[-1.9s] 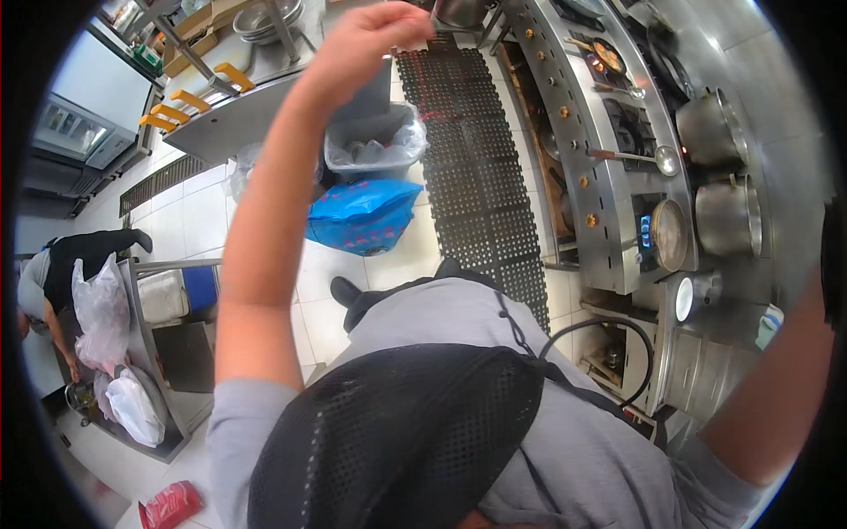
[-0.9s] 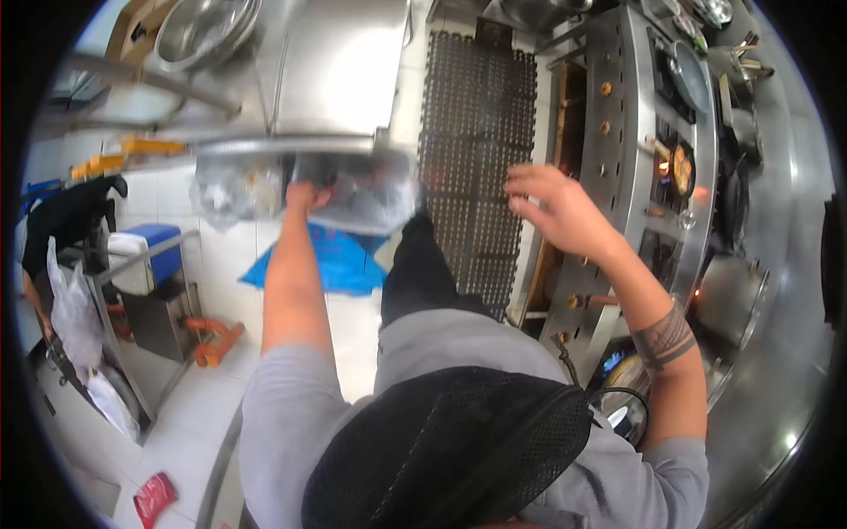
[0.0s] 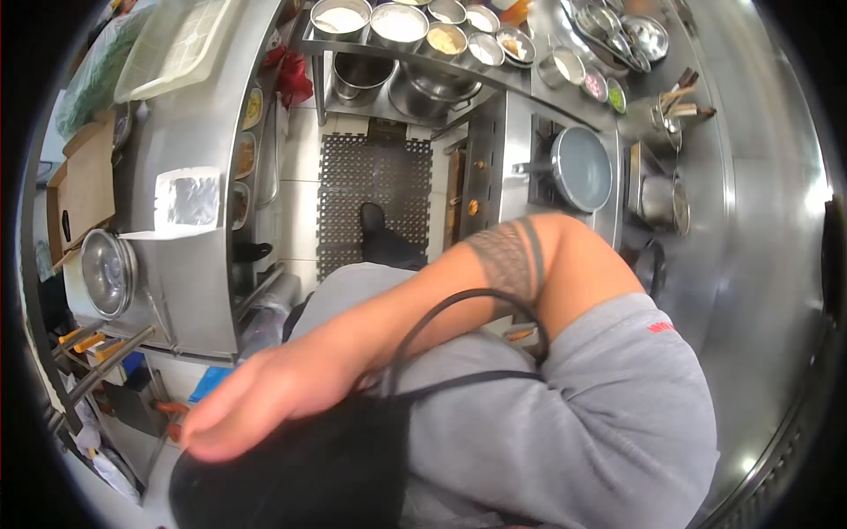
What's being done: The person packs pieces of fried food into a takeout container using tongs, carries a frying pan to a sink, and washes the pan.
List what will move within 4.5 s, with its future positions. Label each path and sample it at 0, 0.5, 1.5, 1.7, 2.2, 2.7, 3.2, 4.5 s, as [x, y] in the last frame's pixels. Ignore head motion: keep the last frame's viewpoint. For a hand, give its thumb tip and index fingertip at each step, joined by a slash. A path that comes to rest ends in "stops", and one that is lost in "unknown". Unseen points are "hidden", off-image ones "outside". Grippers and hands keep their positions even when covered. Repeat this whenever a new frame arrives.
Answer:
small steel canister with white powder: [446, 12] [446, 12] [446, 12] [446, 12] [446, 12] [444, 19] [449, 14] [275, 49]
left hand: [296, 345]/[293, 343] [279, 282]/[277, 280] unknown

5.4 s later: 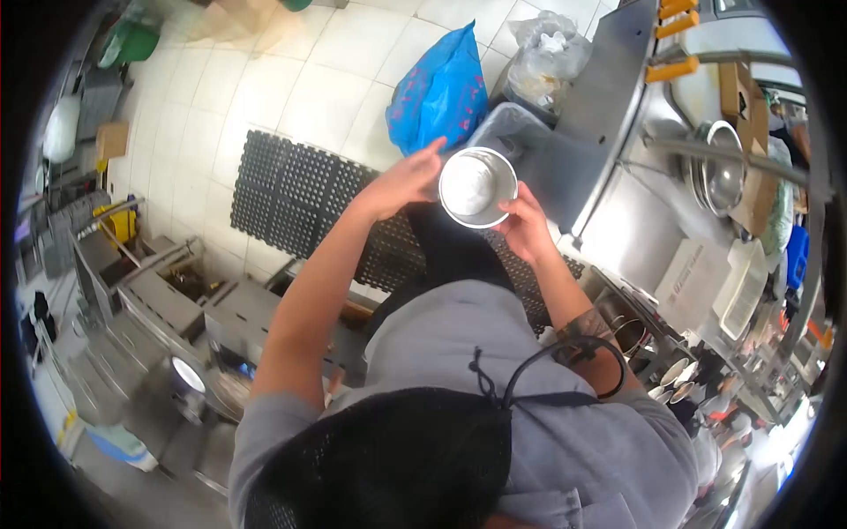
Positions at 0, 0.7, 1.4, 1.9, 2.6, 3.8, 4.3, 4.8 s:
small steel canister with white powder: [476, 186] [426, 132] [449, 151] [437, 183] [445, 225] [401, 281] [472, 315] [529, 343]
blue plastic sack: [437, 95] [437, 78] [429, 96] [435, 91] stops
left hand: [441, 168]/[443, 147] [416, 63]/[399, 64] [429, 71]/[448, 86] [488, 64]/[487, 61] [260, 114]/[260, 113] [333, 149]/[334, 142] [391, 126]/[391, 119] [476, 185]/[468, 181]
right hand: [504, 203]/[503, 186] [442, 130]/[447, 121] [453, 149]/[464, 144] [445, 184]/[454, 179] [446, 249]/[450, 231] [390, 318]/[401, 302] [468, 343]/[476, 336] [518, 370]/[518, 353]

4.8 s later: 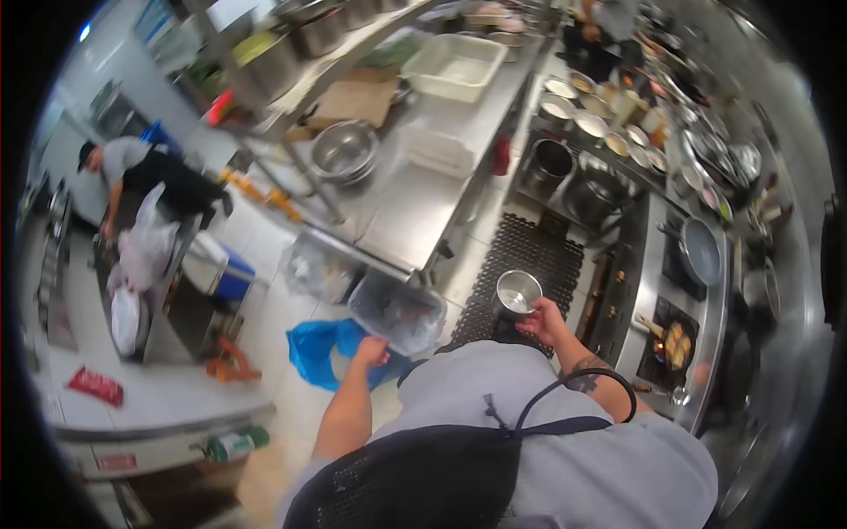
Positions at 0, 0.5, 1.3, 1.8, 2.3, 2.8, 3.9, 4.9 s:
small steel canister with white powder: [516, 294] [563, 197] [466, 110] [512, 123] [630, 109] [625, 112] hidden hidden
left hand: [389, 344]/[389, 349] [423, 352]/[426, 350] [464, 408]/[462, 409] [444, 348]/[446, 353] [481, 301]/[476, 304] [496, 249]/[491, 257] [483, 378]/[487, 379] [367, 477]/[374, 479]
right hand: [536, 303]/[526, 302] [575, 208]/[567, 208] [484, 122]/[482, 99] [525, 131]/[528, 130] [629, 119]/[629, 120] [630, 121]/[629, 121] [494, 229]/[487, 227] [388, 370]/[392, 366]

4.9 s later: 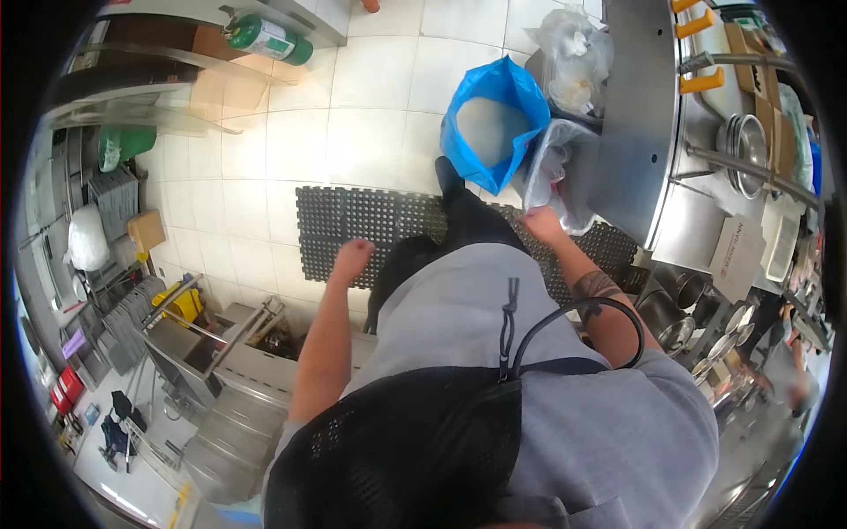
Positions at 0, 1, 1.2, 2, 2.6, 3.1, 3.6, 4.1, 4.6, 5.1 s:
left hand: [371, 243]/[370, 247] [236, 178]/[237, 181] [223, 171]/[225, 175] [198, 147]/[196, 148] [158, 183]/[161, 182] [64, 249]/[65, 257] [58, 255]/[59, 257] [45, 248]/[47, 256] stops
right hand: [524, 220]/[527, 220] [430, 248]/[433, 257] [382, 247]/[389, 258] [245, 264]/[255, 269] [231, 279]/[239, 282] [224, 268]/[235, 270] [202, 253]/[216, 251] [148, 199]/[157, 188] [71, 284]/[73, 279] [61, 277]/[65, 280]

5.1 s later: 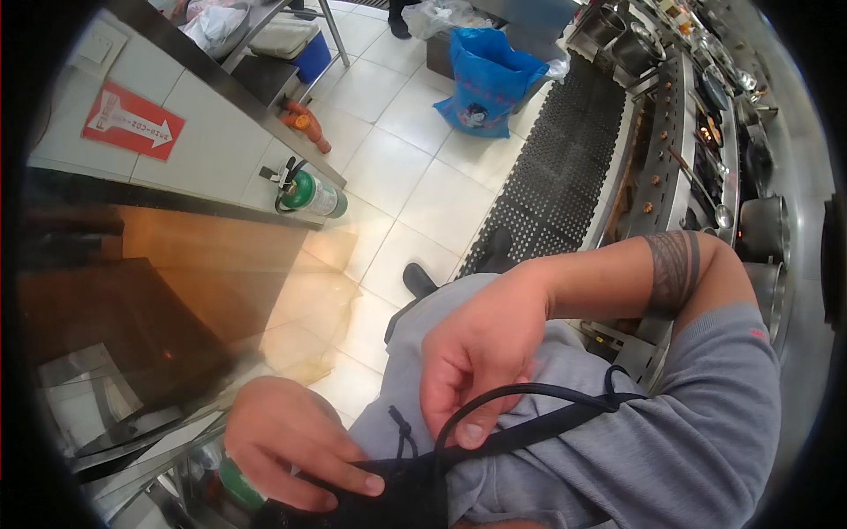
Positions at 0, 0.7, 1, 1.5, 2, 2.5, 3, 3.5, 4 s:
left hand: [313, 493]/[329, 494] outside [322, 421]/[333, 408] [378, 310]/[370, 308] [359, 323]/[361, 325] [366, 314]/[367, 315] [392, 271]/[391, 271] [484, 178]/[481, 180] [458, 173]/[451, 182]
right hand: [467, 442]/[478, 445] [381, 496]/[391, 475] [423, 307]/[424, 306] [546, 257]/[553, 257] [480, 261]/[483, 258] [526, 264]/[530, 266] [560, 251]/[565, 256] [608, 223]/[612, 226] [610, 168]/[610, 171]

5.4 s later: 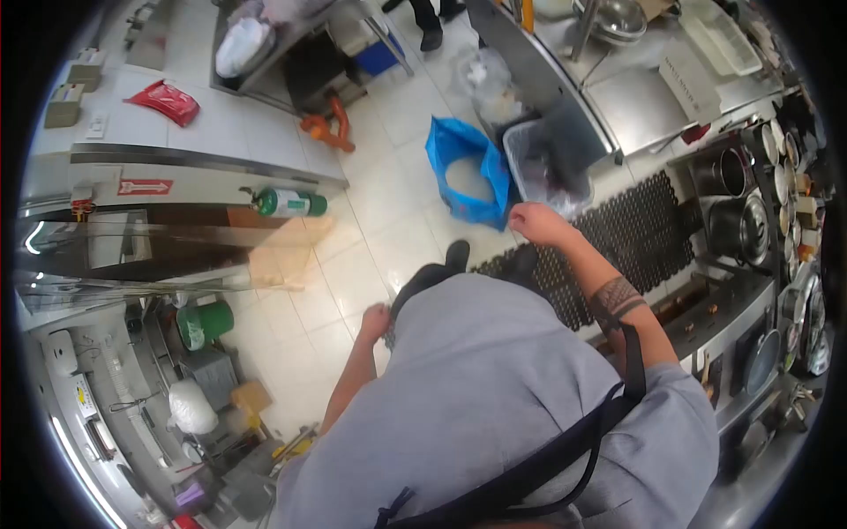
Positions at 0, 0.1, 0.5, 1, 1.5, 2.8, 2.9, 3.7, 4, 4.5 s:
left hand: [386, 309]/[387, 315] [386, 305]/[385, 310] [376, 302]/[377, 305] [356, 241]/[358, 243] [375, 279]/[377, 278] [435, 250]/[433, 249] [425, 253]/[424, 253] [355, 321]/[355, 321] [364, 292]/[367, 294] [358, 311]/[357, 316]
right hand: [513, 223]/[517, 221] [512, 252]/[516, 251] [583, 290]/[585, 293] [496, 294]/[501, 295] [533, 334]/[535, 335] [579, 330]/[576, 331] [569, 334]/[566, 335] [489, 354]/[495, 354] [496, 371]/[498, 373] [495, 367]/[500, 366]

